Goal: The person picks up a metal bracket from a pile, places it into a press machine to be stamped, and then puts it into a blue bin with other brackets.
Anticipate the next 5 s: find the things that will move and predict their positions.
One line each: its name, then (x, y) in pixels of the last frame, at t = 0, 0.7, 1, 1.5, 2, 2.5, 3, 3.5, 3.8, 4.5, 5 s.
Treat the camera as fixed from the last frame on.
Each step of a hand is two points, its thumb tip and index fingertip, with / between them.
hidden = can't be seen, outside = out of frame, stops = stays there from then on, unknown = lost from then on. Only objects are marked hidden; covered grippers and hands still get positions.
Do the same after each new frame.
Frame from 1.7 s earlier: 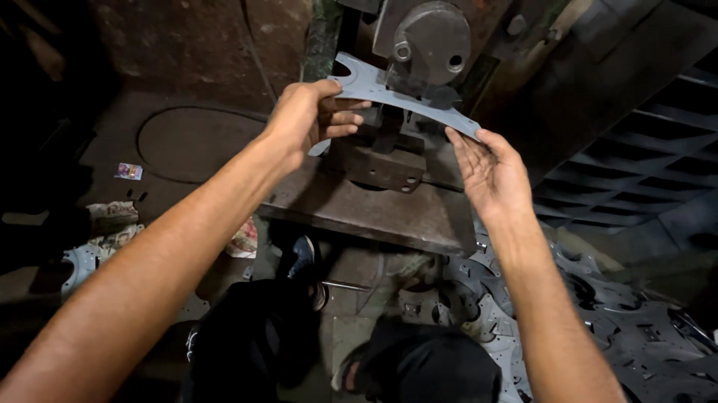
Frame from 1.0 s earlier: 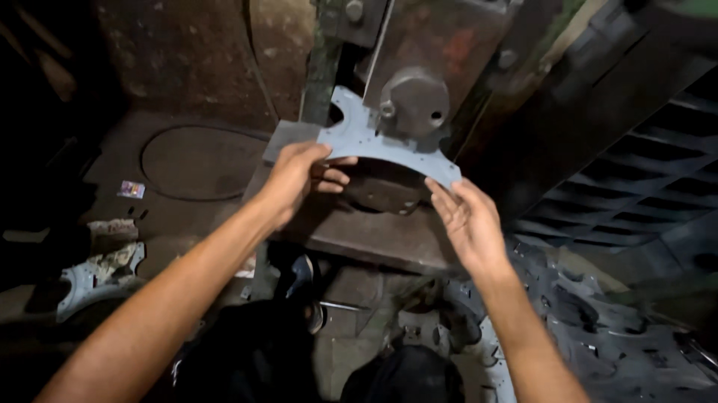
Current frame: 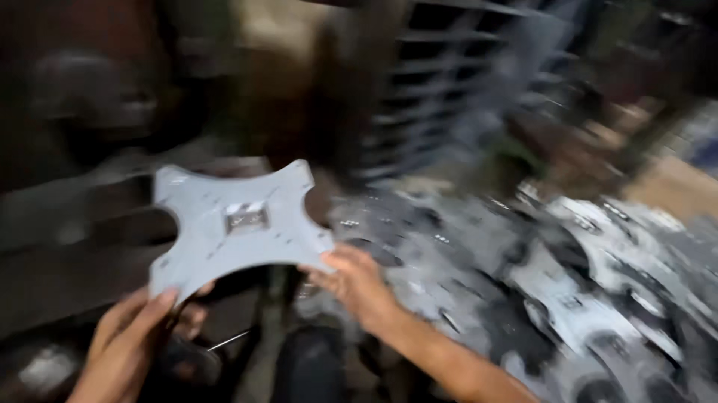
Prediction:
grey X-shaped metal bracket: hidden hidden hidden hidden hidden hidden hidden hidden hidden (1, 204) outside
left hand: (167, 295)/(191, 292) (351, 335)/(362, 330) (267, 332)/(287, 327) outside unknown
right hand: (328, 255)/(319, 247) (626, 292)/(615, 287) (483, 284)/(482, 276) (144, 375)/(129, 337) unknown

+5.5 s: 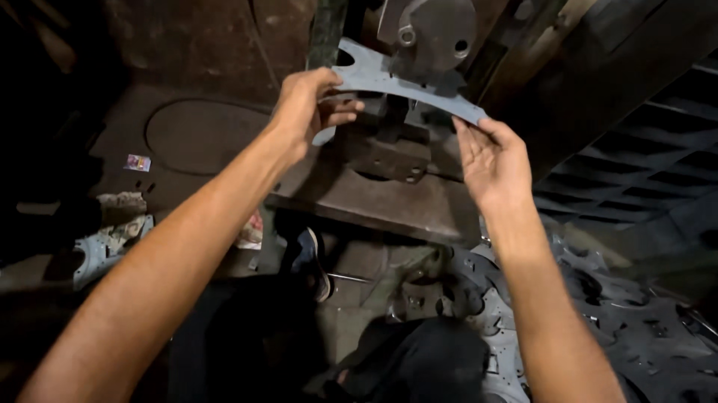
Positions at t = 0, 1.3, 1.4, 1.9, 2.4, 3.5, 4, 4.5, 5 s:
grey X-shaped metal bracket: (406, 86) (402, 102) (404, 101) (450, 138) (653, 394) hidden hidden hidden hidden
left hand: (333, 75)/(340, 82) (334, 108)/(346, 106) (335, 107)/(349, 107) (362, 118)/(377, 127) (510, 333)/(505, 325) (452, 375)/(463, 355) unknown
right hand: (485, 122)/(475, 114) (471, 150)/(460, 131) (472, 148)/(460, 134) (524, 168)/(506, 167) outside (499, 337)/(488, 317) outside unknown

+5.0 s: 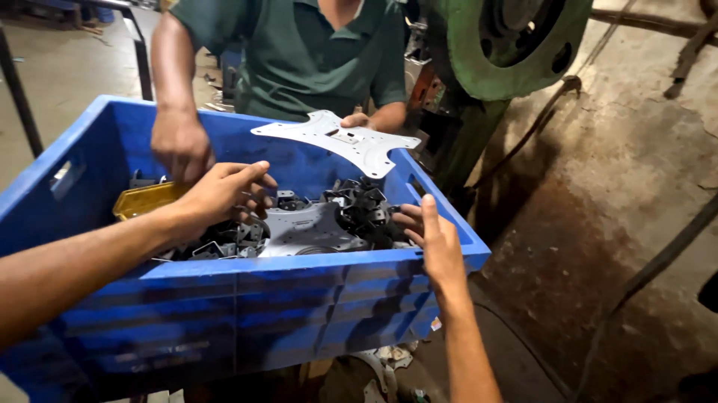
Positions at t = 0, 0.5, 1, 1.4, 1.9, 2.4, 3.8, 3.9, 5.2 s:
grey X-shaped metal bracket: (342, 139) (342, 139) (342, 139) (342, 139) (379, 167) (412, 191) outside outside outside
left hand: (264, 166)/(272, 189) (263, 167)/(270, 191) (262, 164)/(271, 191) (258, 158)/(272, 190) (272, 156)/(294, 186) (344, 182)/(352, 184) outside outside outside
right hand: (432, 199)/(405, 206) (412, 198)/(396, 213) (410, 200)/(397, 214) (419, 199)/(399, 216) (436, 204)/(418, 209) (479, 244)/(459, 231) outside outside outside

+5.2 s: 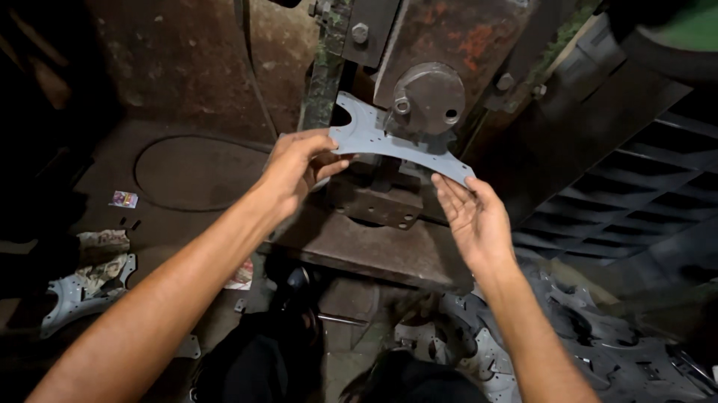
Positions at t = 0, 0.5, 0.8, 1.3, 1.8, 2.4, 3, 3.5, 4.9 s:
grey X-shaped metal bracket: (399, 146) (396, 156) (396, 159) (402, 153) (494, 251) outside hidden hidden hidden
left hand: (331, 140)/(342, 135) (327, 150)/(341, 146) (328, 165)/(342, 152) (338, 150)/(349, 152) (397, 242)/(402, 235) (506, 392)/(502, 389) (365, 316)/(368, 321) outside unknown
right hand: (471, 177)/(454, 169) (463, 186)/(446, 178) (460, 195)/(440, 185) (475, 189)/(451, 180) (562, 291)/(522, 275) outside outside outside/(303, 363) unknown

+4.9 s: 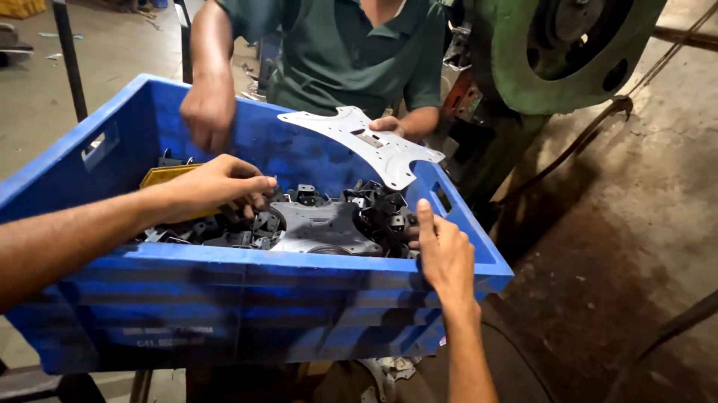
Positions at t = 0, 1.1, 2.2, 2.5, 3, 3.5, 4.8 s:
grey X-shaped metal bracket: (366, 141) (366, 141) (579, 312) outside outside outside outside
left hand: (273, 183)/(270, 197) (283, 198)/(279, 212) (355, 281)/(366, 268) outside outside outside outside
right hand: (422, 203)/(414, 224) (439, 202)/(418, 221) outside/(612, 370) outside outside outside outside

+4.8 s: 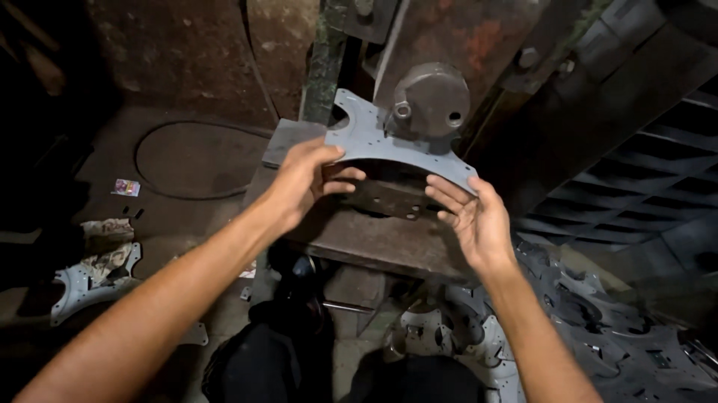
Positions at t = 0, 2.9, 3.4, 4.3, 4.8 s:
left hand: (338, 147)/(354, 142) outside/(335, 388) unknown
right hand: (475, 176)/(448, 168) outside/(444, 396) (130, 322)/(104, 328) unknown

